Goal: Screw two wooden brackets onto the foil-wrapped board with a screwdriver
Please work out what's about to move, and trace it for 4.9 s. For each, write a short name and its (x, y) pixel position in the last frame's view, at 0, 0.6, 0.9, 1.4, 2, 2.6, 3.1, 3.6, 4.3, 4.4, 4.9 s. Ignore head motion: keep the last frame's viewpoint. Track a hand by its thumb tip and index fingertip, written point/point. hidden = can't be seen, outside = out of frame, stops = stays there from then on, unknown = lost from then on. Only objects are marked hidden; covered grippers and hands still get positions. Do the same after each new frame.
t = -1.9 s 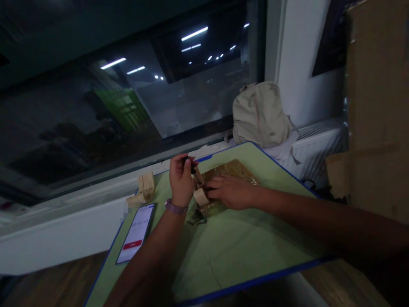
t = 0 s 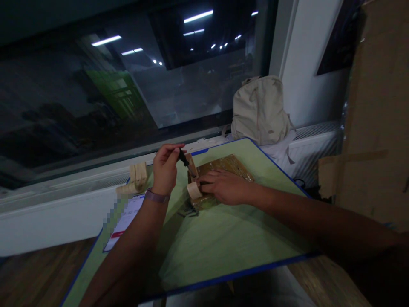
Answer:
left hand: (180, 148)/(179, 149) (182, 149)/(178, 147) (178, 147)/(177, 146) (179, 147)/(178, 147) (186, 149)/(182, 147) (183, 148)/(181, 145) (181, 147)/(181, 146) (184, 148)/(183, 145) (185, 148)/(184, 144) (187, 149)/(185, 144) (190, 152)/(182, 144)

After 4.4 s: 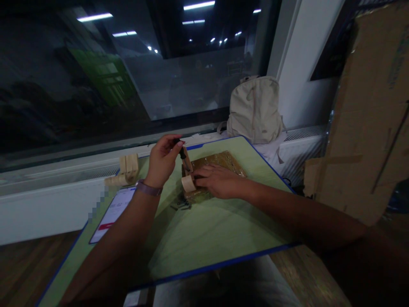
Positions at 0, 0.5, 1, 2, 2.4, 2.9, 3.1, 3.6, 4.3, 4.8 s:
left hand: (183, 142)/(181, 137) (186, 145)/(178, 137) (184, 144)/(179, 137) (185, 145)/(181, 139) (185, 145)/(184, 141) (183, 143)/(184, 138) (184, 144)/(186, 141) (187, 146)/(188, 141) stops

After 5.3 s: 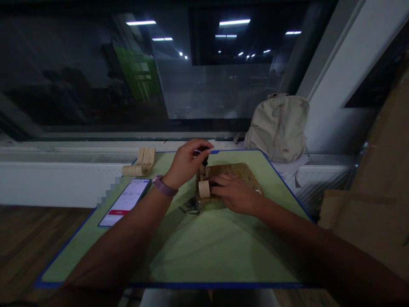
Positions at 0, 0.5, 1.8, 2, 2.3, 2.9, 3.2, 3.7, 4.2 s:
black-handled screwdriver: (205, 162) (205, 161) (204, 159) (205, 160) (205, 159) (207, 154) stops
left hand: (211, 150)/(213, 146) (210, 150)/(210, 147) (205, 149)/(210, 143) (208, 150)/(211, 143) (206, 148)/(213, 142) (209, 153)/(217, 141) (214, 156)/(223, 145) stops

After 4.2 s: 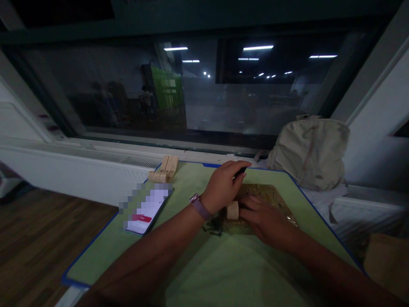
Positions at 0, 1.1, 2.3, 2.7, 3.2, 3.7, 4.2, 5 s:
black-handled screwdriver: (240, 173) (237, 173) (240, 179) (241, 179) (230, 176) stops
left hand: (242, 174)/(253, 165) (241, 170)/(249, 167) (247, 173)/(255, 171) (248, 174)/(255, 172) (232, 164)/(236, 164) (229, 165)/(233, 161) (232, 166)/(234, 164) (232, 164)/(226, 161)

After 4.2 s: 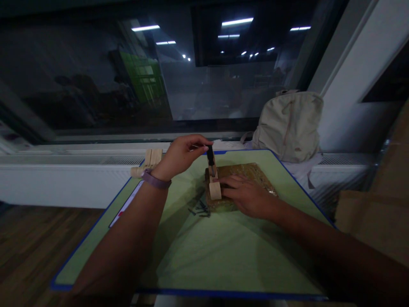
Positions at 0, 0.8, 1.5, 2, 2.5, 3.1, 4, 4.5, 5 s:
left hand: (211, 149)/(213, 147) (211, 147)/(206, 145) (211, 149)/(207, 143) (213, 150)/(209, 146) (212, 149)/(205, 147) (214, 149)/(206, 149) (212, 146)/(213, 144) (220, 149)/(218, 150) (219, 148)/(220, 146)

